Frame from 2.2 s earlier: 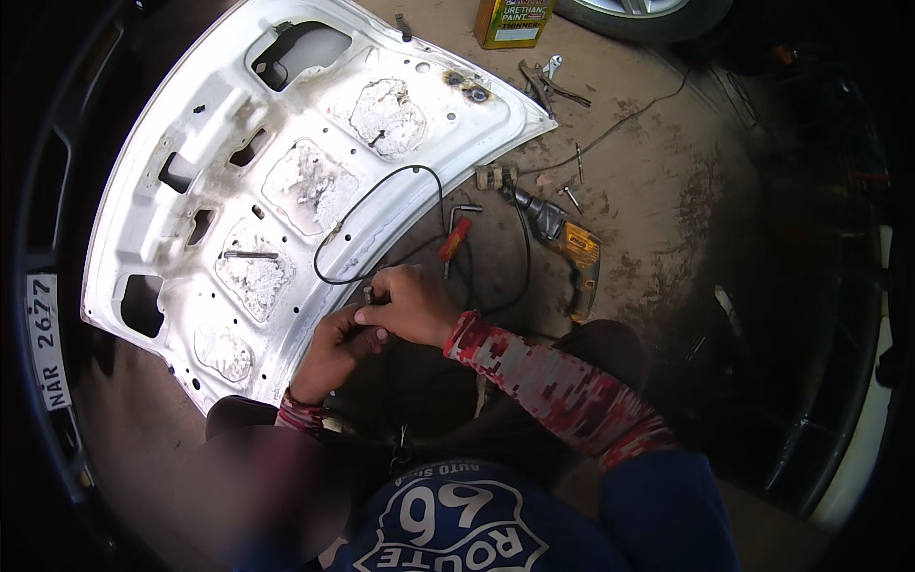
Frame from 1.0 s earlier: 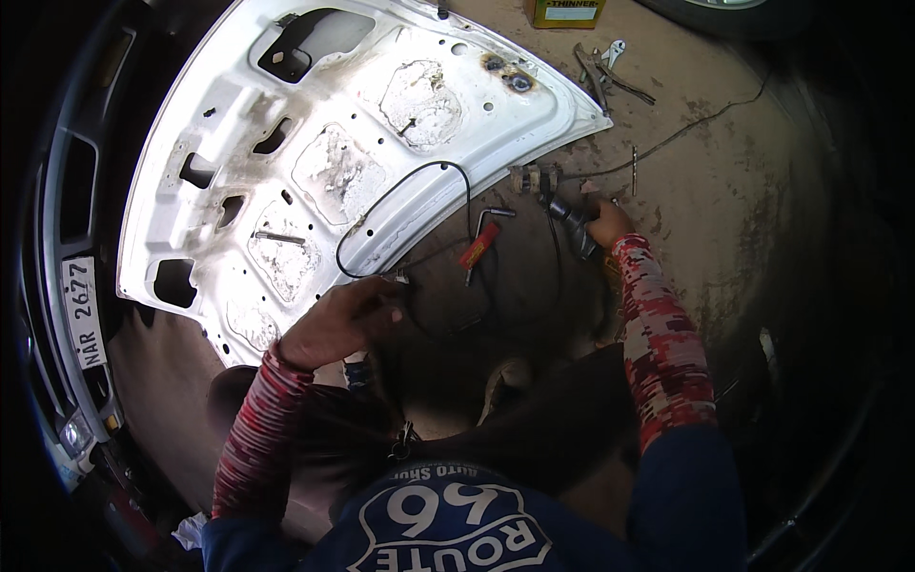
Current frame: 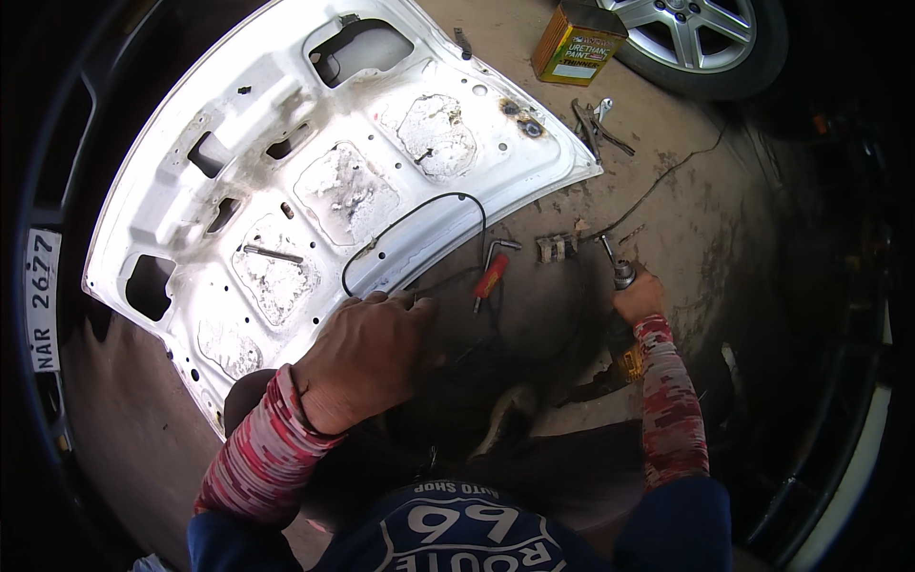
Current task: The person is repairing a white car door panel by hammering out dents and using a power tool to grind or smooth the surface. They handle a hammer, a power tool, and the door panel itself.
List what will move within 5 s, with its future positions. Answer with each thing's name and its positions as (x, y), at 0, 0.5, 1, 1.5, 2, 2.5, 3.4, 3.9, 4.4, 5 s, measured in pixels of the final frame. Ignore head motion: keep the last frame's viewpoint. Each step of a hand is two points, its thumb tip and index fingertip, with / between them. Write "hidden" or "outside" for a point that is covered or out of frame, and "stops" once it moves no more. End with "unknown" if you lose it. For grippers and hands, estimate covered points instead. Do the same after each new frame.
yellow and grey corded drill: (629, 322) (555, 394) (566, 382) (524, 363) (487, 369) (494, 348) (522, 352) stops
red drill bit case base: (485, 286) (485, 286) (485, 286) (485, 286) (476, 268) (458, 246) (477, 349) (486, 377) (434, 336) (444, 351)
red case cap with yellow label: (496, 267) (496, 267) (496, 267) (496, 267) (489, 260) (490, 223) (472, 302) (477, 307) (432, 309) (442, 287)
left hand: (427, 353)/(424, 313) (482, 391)/(463, 349) (499, 479)/(486, 426) (476, 419)/(480, 392) (481, 281)/(468, 267) (457, 268)/(460, 253) (475, 279)/(481, 260) (506, 332)/(512, 298) (479, 335)/(436, 303) (475, 303)/(470, 283)
right hand: (615, 291)/(628, 270) (597, 325)/(617, 294) (615, 290)/(614, 295) (549, 295)/(550, 299) (487, 329)/(508, 322) (478, 292)/(500, 294) (478, 321)/(453, 296) (488, 341)/(446, 303) (439, 354)/(428, 302) (453, 314)/(422, 291)

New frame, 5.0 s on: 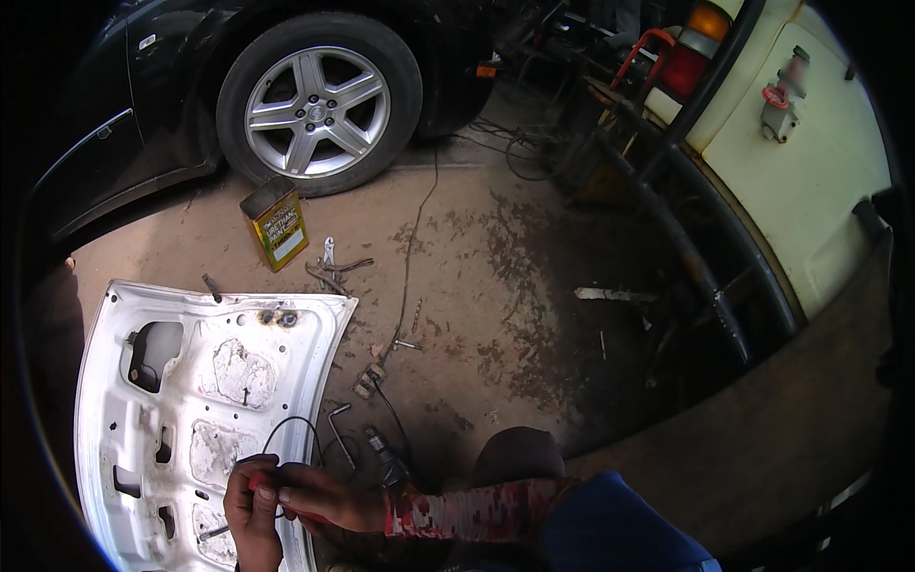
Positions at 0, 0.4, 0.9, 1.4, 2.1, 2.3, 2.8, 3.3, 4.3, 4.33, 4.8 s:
red drill bit case base: (303, 515) (250, 482) (300, 505) (293, 514) (294, 515) (280, 518) (262, 496) (270, 473) (256, 465) (259, 468) (273, 460)
red case cap with yellow label: (260, 483) (279, 456) (266, 480) (257, 498) (265, 495) (251, 500) (204, 509) (223, 509) (246, 527) (247, 529) (253, 524)
left hand: (264, 482)/(272, 471) (259, 481)/(251, 484) (237, 468)/(238, 461) (259, 491)/(271, 476) (241, 483)/(259, 467) (247, 476)/(267, 464) (188, 465)/(209, 463) (268, 483)/(278, 482) (260, 469)/(276, 460) (262, 470)/(279, 462) (272, 473)/(284, 456)
right hand: (280, 493)/(268, 491) (283, 462)/(274, 444) (285, 473)/(271, 481) (282, 527)/(268, 508) (277, 524)/(278, 525) (288, 526)/(287, 519) (286, 507)/(273, 487) (292, 474)/(268, 450) (284, 470)/(273, 421) (285, 474)/(272, 428) (292, 453)/(288, 432)

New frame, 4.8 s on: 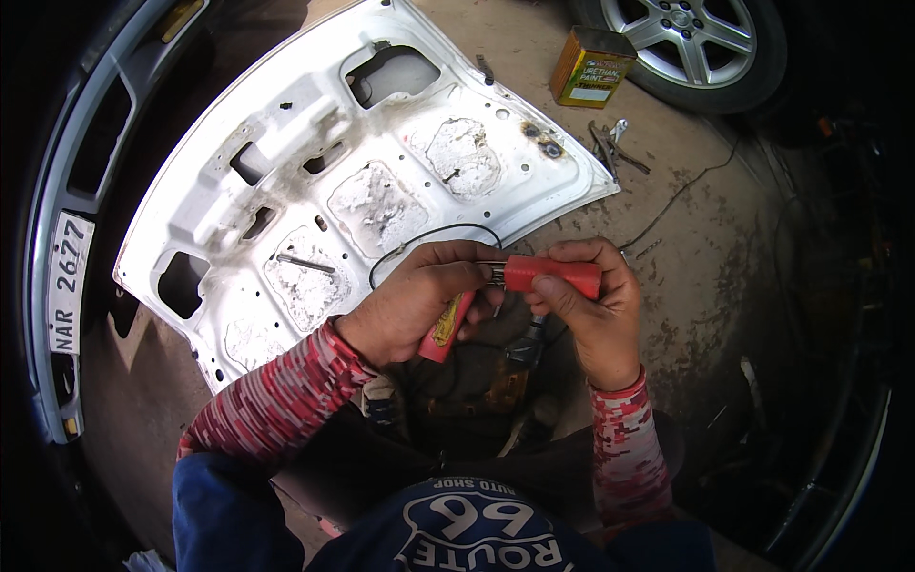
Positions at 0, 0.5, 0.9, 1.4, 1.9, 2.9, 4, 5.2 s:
red drill bit case base: (552, 277) (537, 329) (524, 357) (517, 354) (520, 349) (518, 359) (532, 328) (551, 328)
red case cap with yellow label: (446, 326) (436, 329) (427, 331) (415, 335) (434, 278) (448, 285) (408, 280) (452, 342)
thin drill bit: hidden hidden hidden hidden hidden (501, 284) (459, 225) (536, 270)
left hand: (483, 275)/(509, 268) (477, 302)/(507, 288) (466, 309)/(502, 294) (478, 273)/(488, 263) (478, 284)/(491, 274) (491, 300)/(498, 297) (433, 200)/(440, 212) (501, 280)/(509, 274)
right hand: (540, 279)/(551, 254) (508, 319)/(496, 308) (499, 323)/(482, 324) (504, 305)/(476, 303) (523, 295)/(484, 292) (537, 306)/(484, 323) (544, 299)/(515, 285) (579, 284)/(542, 268)

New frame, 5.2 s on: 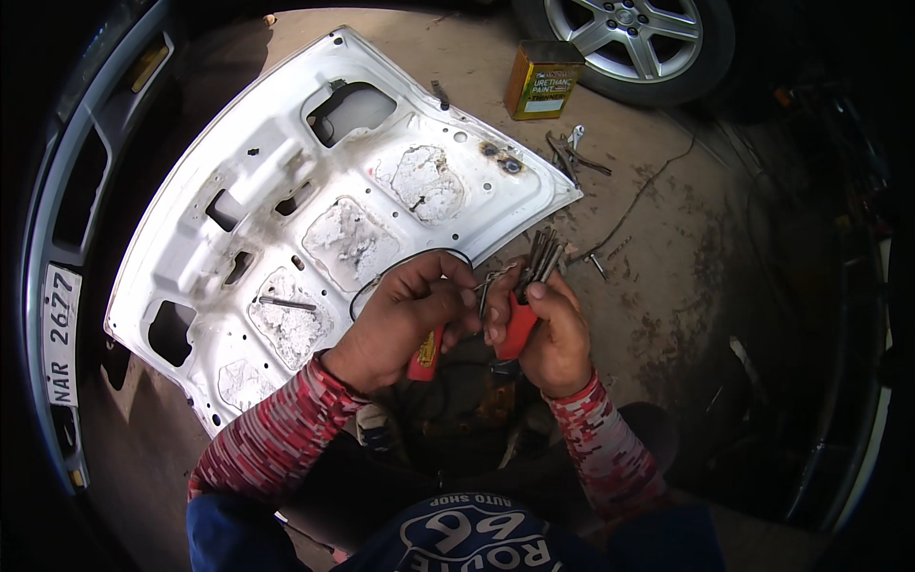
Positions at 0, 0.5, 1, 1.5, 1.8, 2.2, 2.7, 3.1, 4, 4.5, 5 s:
red drill bit case base: (516, 329) (519, 323) (517, 323) (523, 330) (525, 331) (490, 328) (502, 325) (512, 323) (553, 323) (566, 320) (567, 316)
red case cap with yellow label: (425, 353) (420, 350) (420, 350) (414, 336) (410, 337) (411, 282) (423, 306) (511, 201) (559, 221) (580, 247) (560, 243)
thin drill bit: (495, 276) (500, 279) (488, 261) (457, 229) (453, 224) (472, 262) (485, 294) (534, 44) (554, 89) (587, 161) (566, 146)
left hand: (463, 290)/(470, 284) (470, 298)/(480, 286) (466, 282)/(478, 275) (444, 254)/(455, 260) (440, 252)/(451, 260) (458, 271)/(469, 255) (456, 301)/(463, 291) (521, 83)/(538, 96) (561, 119)/(579, 139) (594, 187)/(599, 202) (573, 172)/(579, 185)
right hand: (537, 283)/(500, 274) (544, 284)/(509, 273) (538, 289)/(505, 282) (520, 292)/(507, 280) (522, 287)/(509, 279) (476, 312)/(467, 309) (461, 316)/(453, 313) (515, 269)/(489, 242) (564, 234)/(549, 176) (586, 251)/(561, 224) (544, 266)/(534, 244)

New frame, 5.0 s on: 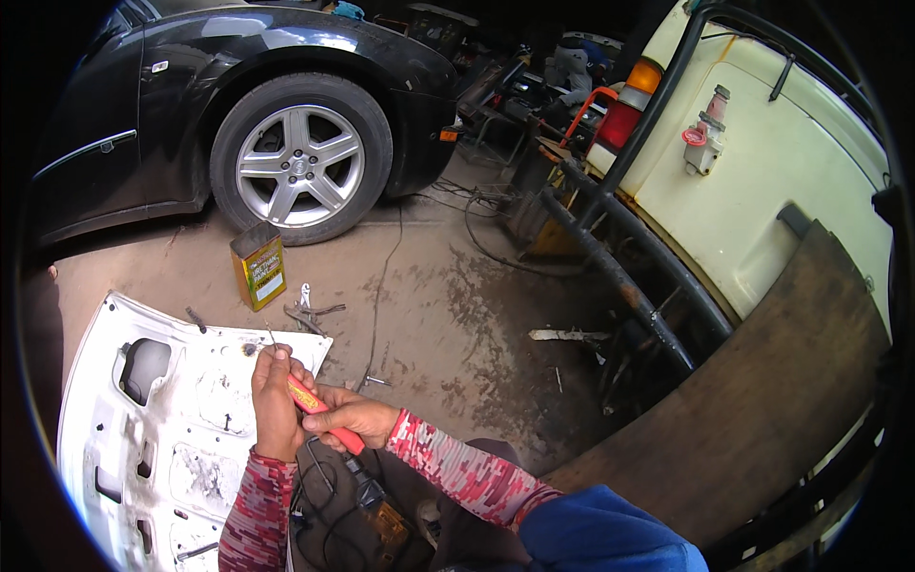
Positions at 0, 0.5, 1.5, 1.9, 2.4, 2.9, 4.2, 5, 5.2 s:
red drill bit case base: (345, 436) (347, 438) (371, 420) (353, 412) hidden hidden hidden hidden hidden
red case cap with yellow label: (306, 398) (316, 405) (362, 382) (340, 385) hidden hidden hidden hidden hidden
thin drill bit: (270, 336) (299, 345) hidden hidden (197, 338) hidden hidden hidden hidden
left hand: (283, 349)/(292, 355) (300, 360)/(307, 364) (387, 449)/(349, 357) (364, 424)/(335, 358) (241, 389)/(216, 369) (223, 485)/(213, 490) (226, 487)/(222, 495) (229, 489)/(228, 487) (230, 490)/(228, 488)
right hand: (305, 418)/(296, 408) (310, 417)/(304, 407) (354, 386)/(340, 394) (342, 391)/(330, 418) (411, 414)/(422, 414) (405, 410)/(412, 405) (413, 408)/(420, 405) stops

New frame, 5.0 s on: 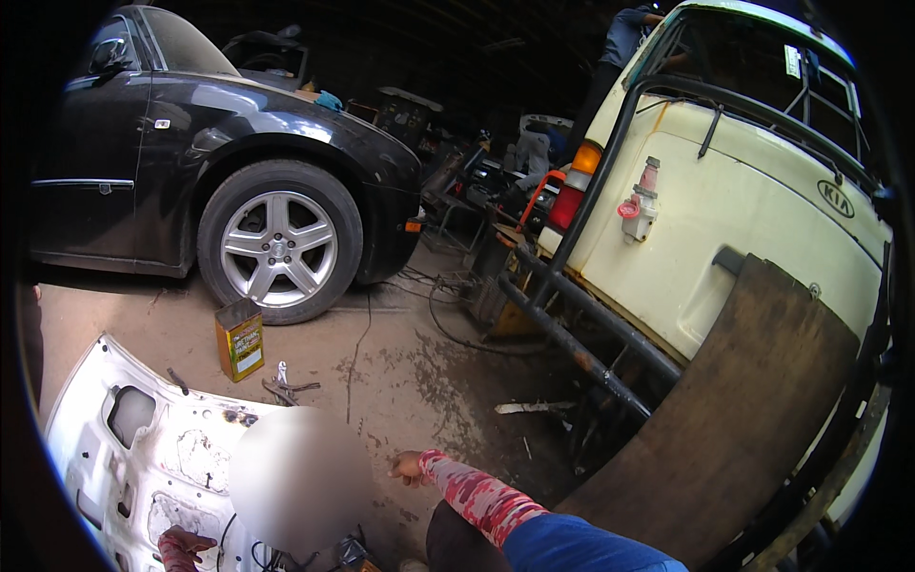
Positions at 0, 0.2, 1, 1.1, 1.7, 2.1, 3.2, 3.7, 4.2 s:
yellow and grey corded drill: (359, 558) (359, 558) (359, 558) (359, 558) (359, 558) (359, 566) outside stops
left hand: (211, 542)/(209, 541) (211, 543)/(208, 542) (222, 554)/(208, 557) (222, 555)/(209, 558) (238, 550)/(224, 554) outside (280, 522)/(289, 525) (305, 517)/(307, 519) (305, 526)/(309, 527)
right hand: (387, 475)/(393, 472) (388, 474)/(392, 470) (396, 467)/(404, 465) (396, 466)/(403, 464) (387, 457)/(391, 456) (337, 521)/(354, 508) (310, 553)/(313, 542) (313, 548)/(316, 540) (310, 520)/(316, 525)

